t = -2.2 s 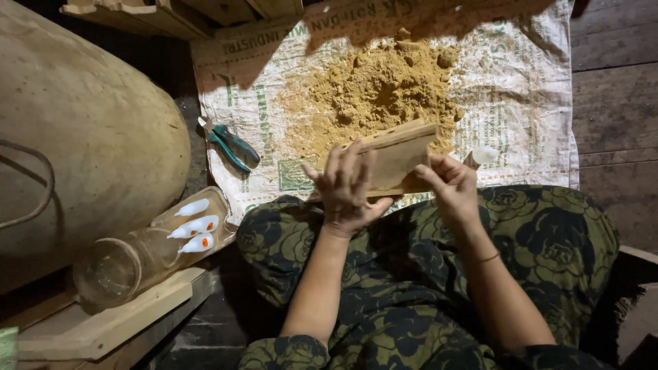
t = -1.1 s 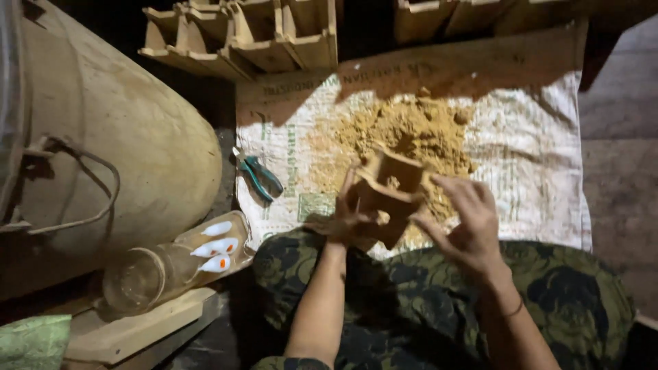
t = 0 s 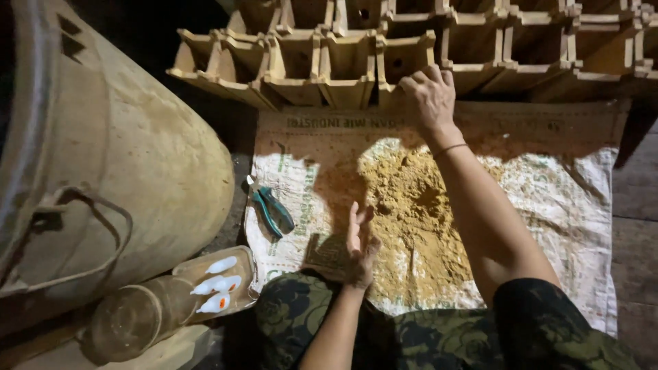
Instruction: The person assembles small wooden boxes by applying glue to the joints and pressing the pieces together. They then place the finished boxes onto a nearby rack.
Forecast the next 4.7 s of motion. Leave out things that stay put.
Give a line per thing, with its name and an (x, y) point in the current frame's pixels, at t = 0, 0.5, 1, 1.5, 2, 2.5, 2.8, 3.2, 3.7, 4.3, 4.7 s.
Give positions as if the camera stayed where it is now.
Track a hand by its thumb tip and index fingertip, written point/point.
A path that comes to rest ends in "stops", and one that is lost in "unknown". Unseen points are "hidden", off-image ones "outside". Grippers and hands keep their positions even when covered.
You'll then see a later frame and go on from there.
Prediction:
small wooden box: (405, 68) (404, 71) (406, 92) (406, 92) (406, 92) (406, 92) (406, 92) (406, 92) (406, 92) (406, 92) hidden
small wooden box: (473, 53) (473, 53) (473, 53) (492, 65) (442, 240) (422, 274) (399, 268) (397, 266) (399, 268) (410, 275) (407, 272)
left hand: (376, 242)/(354, 206) (378, 241)/(358, 205) (380, 244)/(364, 206) (381, 241)/(367, 207) (368, 231)/(370, 230) (402, 254)/(396, 263) (396, 269)/(370, 237) (374, 273)/(374, 266) (379, 275)/(377, 266) (394, 280)/(380, 280) (396, 275)/(366, 263)
right hand: (416, 90)/(403, 89) (411, 88)/(401, 89) (475, 91)/(465, 52) (475, 86)/(475, 86) (445, 260)/(428, 246) (412, 298)/(405, 288) (428, 296)/(412, 289) (447, 233)/(450, 229) (458, 249)/(462, 244) (458, 258)/(462, 254) (452, 271)/(453, 270)

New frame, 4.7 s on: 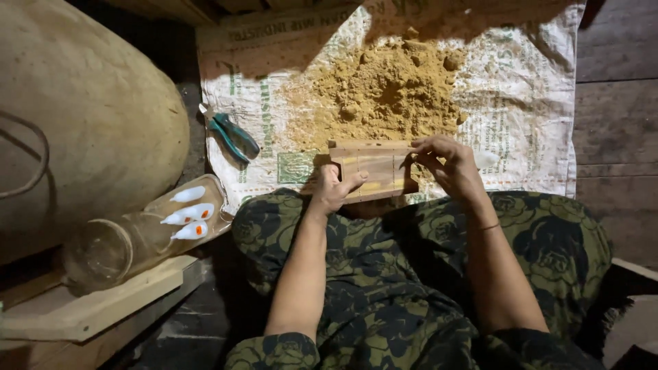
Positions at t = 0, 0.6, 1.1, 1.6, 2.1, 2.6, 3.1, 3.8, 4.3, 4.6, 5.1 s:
left hand: (362, 175)/(333, 172) (367, 171)/(337, 188) (365, 180)/(349, 184) (368, 173)/(341, 187) (367, 174)/(342, 185) (367, 171)/(341, 189) (368, 172)/(343, 188) stops
right hand: (413, 158)/(413, 156) (408, 162)/(414, 148) (406, 165)/(411, 145) (409, 151)/(412, 134) (423, 142)/(429, 140) (412, 161)/(421, 152) (415, 154)/(418, 140) (419, 142)/(423, 140) (405, 161)/(411, 155) (402, 159)/(414, 142) (416, 138)/(420, 129)

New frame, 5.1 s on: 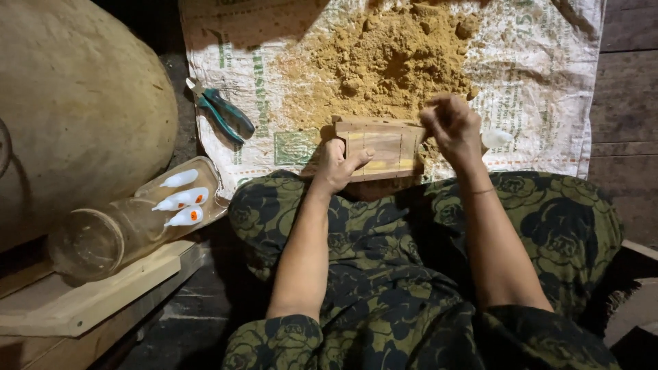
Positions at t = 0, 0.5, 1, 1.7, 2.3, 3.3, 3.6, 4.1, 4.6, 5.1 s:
left hand: (370, 149)/(344, 165) (372, 150)/(343, 166) (376, 151)/(348, 168) (370, 149)/(346, 166) (378, 164)/(357, 159) (371, 169)/(364, 155) (373, 165)/(361, 155) (379, 166)/(364, 159) (367, 165)/(364, 156) (365, 166)/(363, 156)
right hand: (424, 115)/(429, 105) (436, 110)/(443, 113) (391, 152)/(397, 130) (443, 106)/(443, 104) (427, 111)/(431, 122) (382, 149)/(389, 127) (391, 136)/(386, 123) (426, 92)/(429, 96) (392, 119)/(397, 126) (366, 154)/(373, 129)

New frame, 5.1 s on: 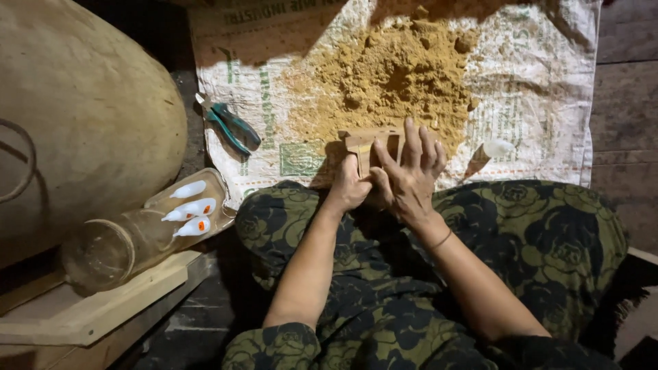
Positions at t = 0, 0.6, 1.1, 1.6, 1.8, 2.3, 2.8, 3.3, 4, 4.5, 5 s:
left hand: (368, 178)/(365, 168) (380, 181)/(372, 177) (364, 180)/(361, 177) (380, 179)/(366, 179) (384, 183)/(372, 172) (374, 182)/(371, 174) (379, 181)/(374, 180) (374, 186)/(371, 178) (368, 183)/(361, 177) (379, 180)/(359, 182) (384, 180)/(359, 180)
right hand: (368, 166)/(375, 142) (384, 167)/(392, 143) (366, 174)/(371, 147) (440, 108)/(442, 102) (438, 114)/(434, 113) (385, 139)/(388, 146) (358, 174)/(358, 146) (362, 178)/(361, 145) (362, 175)/(358, 155) (385, 172)/(384, 154) (395, 169)/(398, 148)

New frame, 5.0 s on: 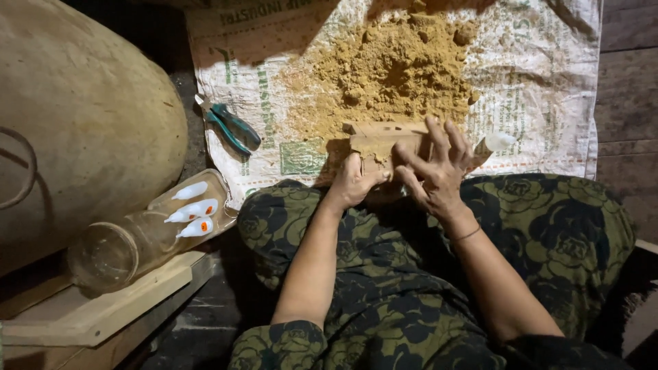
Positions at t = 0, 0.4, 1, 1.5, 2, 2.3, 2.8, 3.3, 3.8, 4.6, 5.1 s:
left hand: (384, 176)/(360, 177) (375, 176)/(359, 179) (383, 179)/(365, 183) (377, 180)/(362, 184) (365, 182)/(354, 179) (366, 182)/(352, 178) (365, 179)/(357, 177) (382, 176)/(364, 174) (378, 172)/(362, 171) (371, 173)/(353, 171) (369, 171)/(352, 171)
right hand: (395, 165)/(398, 144) (377, 167)/(375, 144) (435, 117)/(435, 114) (391, 136)/(389, 134) (373, 139)/(377, 132) (371, 141)/(374, 130) (376, 128)/(373, 122) (448, 114)/(452, 106) (447, 120)/(450, 113) (422, 139)/(429, 130) (420, 128)/(431, 116)

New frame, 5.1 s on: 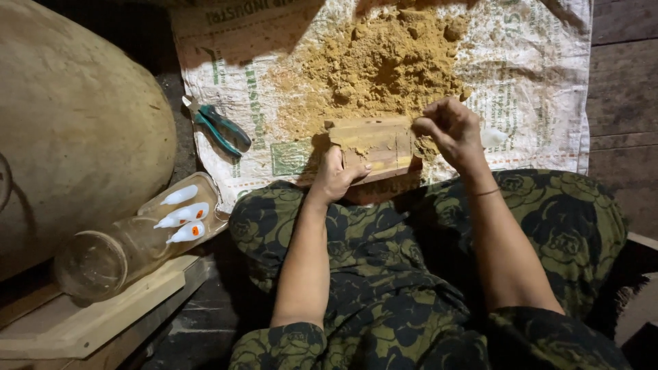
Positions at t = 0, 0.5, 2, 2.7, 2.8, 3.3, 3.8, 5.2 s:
right hand: (413, 127)/(423, 114) (414, 123)/(418, 105) (402, 132)/(404, 112) (423, 123)/(429, 123) (411, 134)/(419, 132) (412, 121)/(416, 109) (426, 121)/(425, 119) (422, 108)/(424, 105)

